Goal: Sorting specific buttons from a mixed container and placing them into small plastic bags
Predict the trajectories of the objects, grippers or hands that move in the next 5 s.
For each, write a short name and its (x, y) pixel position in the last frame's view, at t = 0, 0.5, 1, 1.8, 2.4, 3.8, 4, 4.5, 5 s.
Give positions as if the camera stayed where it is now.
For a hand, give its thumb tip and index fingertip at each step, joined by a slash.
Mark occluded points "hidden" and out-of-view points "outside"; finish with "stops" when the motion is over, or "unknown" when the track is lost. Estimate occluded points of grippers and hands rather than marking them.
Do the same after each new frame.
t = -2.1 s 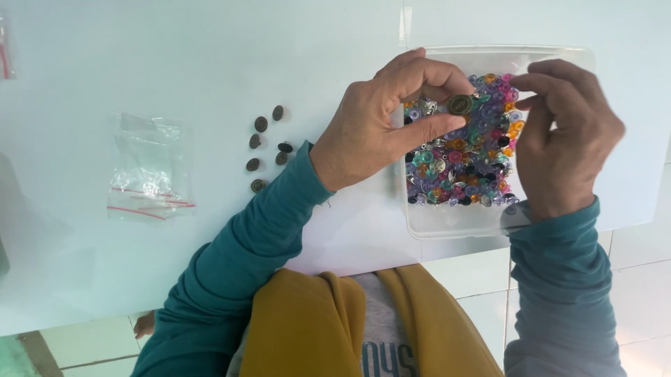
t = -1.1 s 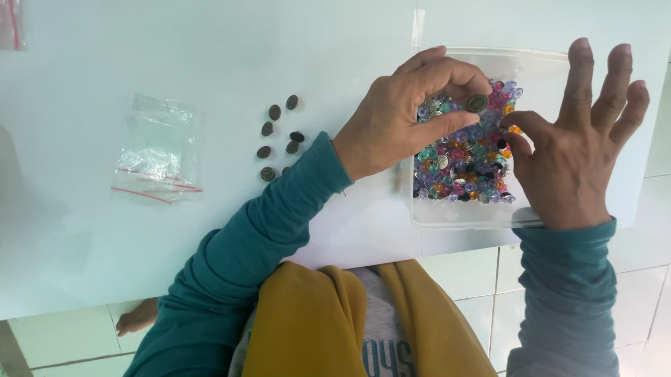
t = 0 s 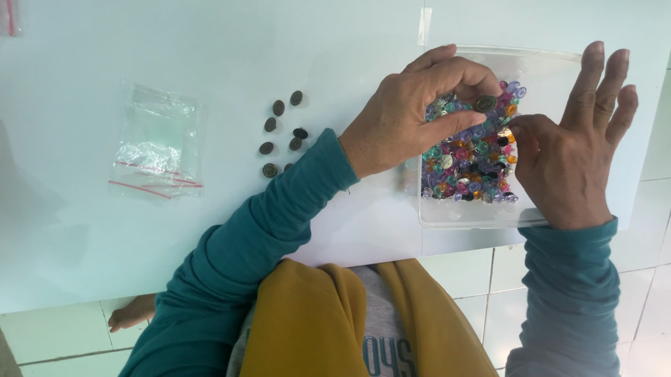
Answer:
small clear zip bag with red strip: (158, 143) (158, 143) (158, 143) (158, 143) (158, 143) (158, 143) (158, 143) (158, 143) (144, 166)
clear plastic tub of mixed buttons: (500, 139) (496, 141) (497, 141) (494, 144) (498, 145) (492, 150) stops
round bronze button: (484, 104) (485, 100) (484, 101) (483, 104) (493, 99) (274, 185) (279, 190) stops
round bronze button: hidden hidden hidden hidden (453, 162) (292, 193) stops
left hand: (484, 120)/(493, 95) (483, 120)/(489, 92) (484, 119)/(489, 95) (483, 121)/(490, 99) (493, 121)/(507, 90) (262, 221)/(250, 206) (195, 242)/(190, 233) (102, 264)/(97, 258) (84, 251)/(38, 231)
right hand: (512, 115)/(514, 127) (495, 179)/(498, 162) (485, 178)/(493, 165) (460, 171)/(462, 163) (460, 161)/(458, 155) (307, 196)/(303, 185) (285, 199)/(274, 190) (134, 217)/(122, 189) (128, 220)/(127, 211)

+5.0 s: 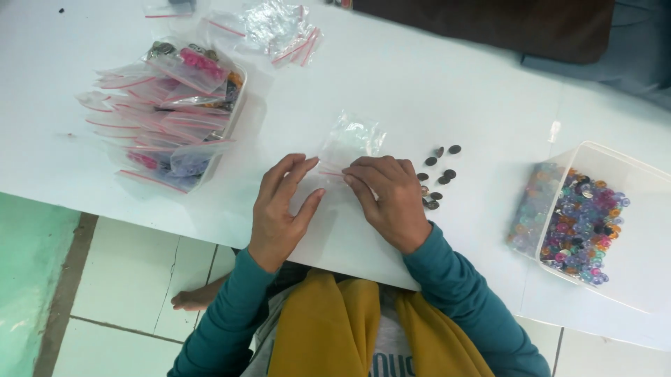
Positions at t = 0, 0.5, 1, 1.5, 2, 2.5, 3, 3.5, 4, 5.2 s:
small clear zip bag with red strip: (350, 153) (437, 172) (444, 182) (429, 180) (428, 170) (425, 170) (429, 175) (429, 183) (427, 174) (426, 171)
round bronze button: (432, 204) (432, 204) (432, 204) hidden hidden hidden (452, 206) (457, 190) hidden hidden
left hand: (318, 186)/(313, 160) (448, 173)/(442, 172) (452, 187)/(444, 184) (438, 220)/(461, 157) (435, 201)/(452, 147) (435, 196)/(451, 145) (433, 203)/(452, 152) (434, 210)/(455, 165) (433, 203)/(453, 152) (431, 199)/(448, 152)
right hand: (349, 177)/(347, 172) (502, 188)/(494, 170) (462, 190)/(477, 179) (438, 200)/(441, 203) (481, 201)/(479, 194) (424, 207)/(431, 197) (453, 206)/(455, 202) (463, 193)/(465, 184) (476, 186)/(472, 181) (459, 190)/(466, 179)

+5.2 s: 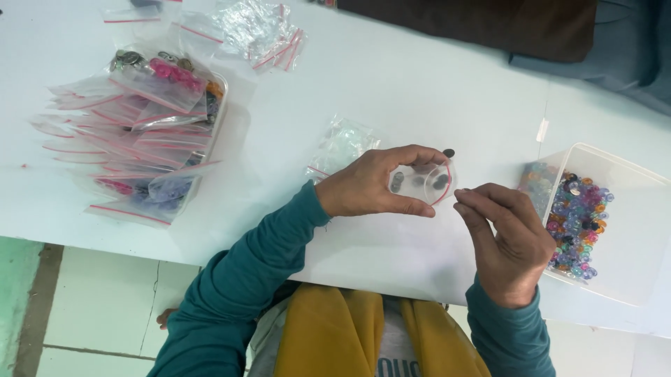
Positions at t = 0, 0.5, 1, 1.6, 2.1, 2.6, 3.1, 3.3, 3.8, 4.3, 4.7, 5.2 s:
left hand: (432, 216)/(447, 164) (432, 217)/(448, 166) (432, 218)/(446, 161) (432, 214)/(446, 159) (432, 215)/(447, 166) (433, 217)/(448, 166) (427, 202)/(439, 145) (429, 207)/(440, 147) (432, 211)/(445, 152) (430, 211)/(443, 162) (430, 211)/(443, 162) (430, 211)/(442, 154)
right hand: (460, 203)/(467, 193) (455, 201)/(459, 189) (458, 176)/(462, 164) (444, 186)/(443, 190) (447, 199)/(450, 188) (451, 193)/(455, 179) (428, 180)/(435, 172) (426, 184)/(433, 186) (447, 183)/(454, 177) (441, 193)/(454, 174) (447, 192)/(458, 173) (422, 167)/(427, 151)

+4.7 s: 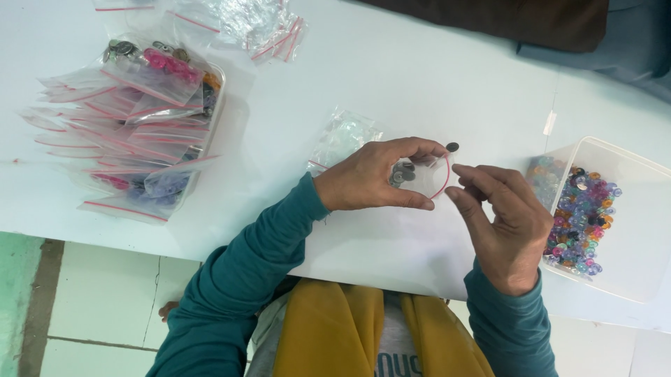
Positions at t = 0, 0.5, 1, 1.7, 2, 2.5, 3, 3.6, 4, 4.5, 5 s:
small clear zip bag with red strip: (420, 175) (420, 171) (419, 173) (420, 176) (420, 177) (449, 173) (443, 175) (448, 151) (450, 160) (447, 149) (447, 159)
round bronze button: (452, 147) (462, 157) (471, 167) (450, 183) hidden hidden hidden hidden hidden hidden hidden
left hand: (432, 209)/(446, 158) (433, 209)/(445, 150) (429, 207)/(443, 154) (431, 209)/(446, 160) (431, 209)/(449, 158) (429, 185)/(443, 142) (426, 194)/(441, 155) (427, 175)/(433, 139) (428, 178)/(429, 165) (431, 161)/(429, 157) (425, 159)/(426, 151)
right hand: (450, 189)/(462, 170) (425, 163)/(430, 146) (466, 171)/(474, 159) (447, 191)/(456, 171) (474, 191)/(449, 181) (457, 173)/(465, 169) (452, 179)/(457, 168) (436, 164)/(433, 156) (446, 163)/(447, 157) (434, 170)/(438, 160) (443, 164)/(445, 157)

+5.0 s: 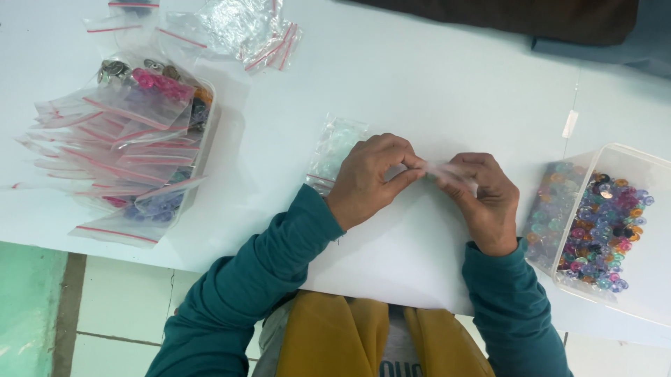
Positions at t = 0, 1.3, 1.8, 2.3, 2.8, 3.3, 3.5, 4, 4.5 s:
small clear zip bag with red strip: (445, 174) (439, 176) (448, 179) (446, 180) (432, 185) (428, 185) (435, 181) (438, 173) (437, 174)
left hand: (420, 173)/(422, 166) (427, 183)/(425, 181) (433, 193)/(432, 191) (434, 196)/(432, 192) (437, 194)/(441, 183) (432, 190)/(433, 185) (428, 181)/(429, 173) (421, 168)/(421, 161) (417, 170)/(418, 164)
right hand: (441, 178)/(443, 171) (434, 187)/(437, 185) (448, 181)/(451, 178) (457, 177)/(460, 175) (444, 190)/(446, 188) (449, 187)/(451, 184) (465, 181)/(465, 178) (472, 173)/(474, 170) (469, 177)/(469, 174)

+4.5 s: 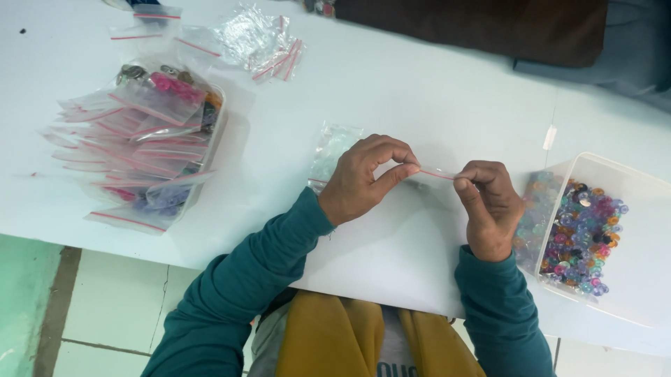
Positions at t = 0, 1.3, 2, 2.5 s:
small clear zip bag with red strip: (432, 178) (181, 43) (165, 71) (165, 71)
left hand: (413, 169)/(415, 164) (90, 119)/(76, 95) (185, 209)/(176, 190) (567, 270)/(576, 242)
right hand: (461, 179)/(461, 176) (135, 51)/(127, 37) (437, 108)/(425, 46) (603, 286)/(628, 222)

